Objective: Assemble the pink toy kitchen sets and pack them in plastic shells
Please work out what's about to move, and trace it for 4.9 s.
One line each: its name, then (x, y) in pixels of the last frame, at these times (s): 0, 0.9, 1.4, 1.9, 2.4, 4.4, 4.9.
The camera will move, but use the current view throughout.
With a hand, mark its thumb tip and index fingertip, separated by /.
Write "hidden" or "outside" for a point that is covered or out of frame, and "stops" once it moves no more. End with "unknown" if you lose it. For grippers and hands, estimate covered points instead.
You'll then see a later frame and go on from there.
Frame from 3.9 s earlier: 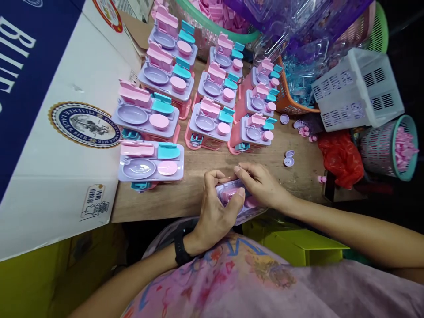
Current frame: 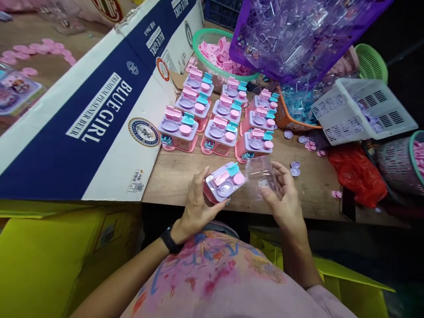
pink toy kitchen set: (224, 183) (219, 180) (215, 185) (223, 188) (225, 190) (1, 94) (1, 94)
clear plastic shell: (260, 177) (236, 184) (231, 191) (234, 197) (235, 201) outside outside
left hand: (225, 198)/(206, 168) (225, 200)/(205, 168) (221, 179)/(211, 166) (223, 182)/(212, 168) (224, 179)/(216, 172) unknown
right hand: (258, 185)/(269, 163) (220, 193)/(230, 158) (223, 205)/(230, 166) (227, 158)/(218, 174) (226, 164)/(223, 174) (302, 95)/(311, 92) (340, 121)/(330, 120)

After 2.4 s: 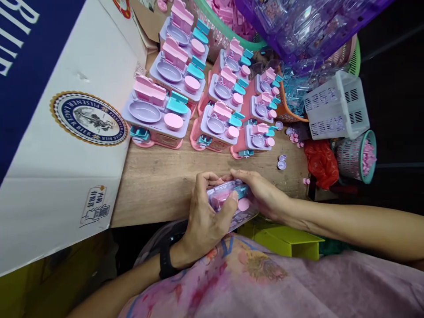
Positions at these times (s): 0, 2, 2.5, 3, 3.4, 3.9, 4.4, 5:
pink toy kitchen set: (219, 126) (219, 126) (219, 126) (219, 126) (224, 133) (242, 192) (234, 200) (232, 188)
clear plastic shell: hidden hidden outside (336, 219) (321, 223) hidden hidden (244, 184)
right hand: (229, 169)/(225, 181) (315, 87)/(323, 85) (357, 129)/(344, 126) (275, 180)/(266, 178) (255, 189)/(261, 173) (260, 205)/(271, 171) (247, 204)/(242, 177) (249, 203)/(239, 177)

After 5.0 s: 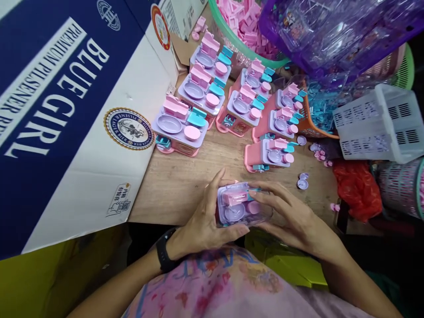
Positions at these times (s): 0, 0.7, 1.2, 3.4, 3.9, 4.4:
pink toy kitchen set: (238, 204) (237, 200) (240, 210) outside stops
clear plastic shell: (246, 204) (246, 208) (244, 216) outside stops
clear plastic shell: hidden hidden hidden hidden (343, 92) (372, 123)
left hand: (248, 231)/(223, 169) (244, 201)/(230, 180) (243, 209)/(232, 188) unknown
right hand: (258, 222)/(248, 193) (259, 232)/(248, 194) (240, 175)/(237, 191) (336, 100)/(340, 93) (333, 89)/(351, 82) (373, 132)/(356, 135)

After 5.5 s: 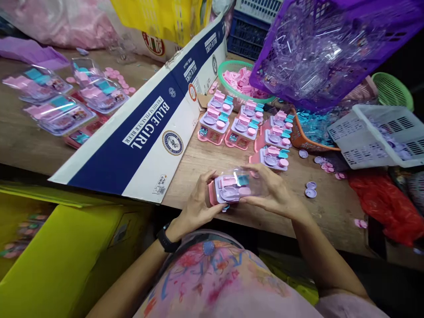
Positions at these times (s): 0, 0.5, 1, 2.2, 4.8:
clear plastic shell: (244, 183) (233, 187) (232, 185) (236, 189) hidden
left hand: (224, 203)/(215, 170) (224, 205)/(211, 170) (231, 196)/(220, 164) (235, 186)/(227, 175) unknown
right hand: (242, 199)/(242, 169) (238, 202)/(228, 173) (239, 200)/(227, 170) (235, 167)/(232, 176) (277, 166)/(265, 163)

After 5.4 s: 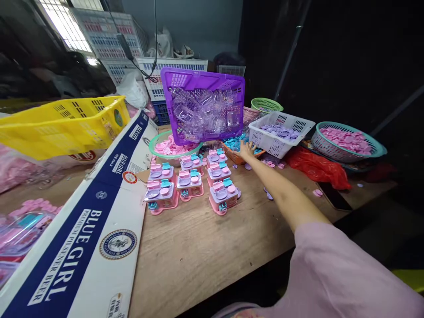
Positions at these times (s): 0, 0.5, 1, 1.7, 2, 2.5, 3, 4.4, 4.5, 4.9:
pink toy kitchen set: (225, 195) (225, 195) (225, 193) (205, 241) (203, 242) (199, 245) (198, 246) (199, 250) (199, 251) (203, 251)
clear plastic shell: hidden (248, 151) (267, 222) (239, 213) (200, 230) (198, 243) (199, 242) (200, 250) (200, 252) (204, 252)
right hand: (235, 150)/(242, 142) (246, 160)/(256, 142) (267, 200)/(268, 207) (235, 221)/(242, 198) (198, 248)/(203, 211) (195, 256)/(192, 222) (197, 254)/(194, 222) (196, 229)/(199, 235) (196, 228)/(199, 235) (195, 222)/(200, 238)

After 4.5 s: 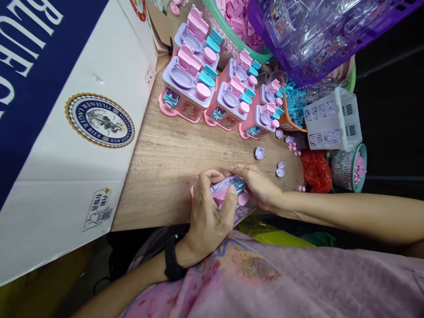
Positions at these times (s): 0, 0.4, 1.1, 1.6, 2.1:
pink toy kitchen set: (226, 195) (230, 197) (231, 199) (235, 216) (225, 202)
left hand: (231, 189)/(223, 178) (233, 189)/(222, 178) (236, 191)/(222, 172) (231, 220)/(207, 179) (229, 200)/(215, 186)
right hand: (226, 169)/(228, 178) (224, 161)/(227, 181) (230, 164)/(229, 173) (245, 163)/(229, 182) (226, 172)/(227, 189)

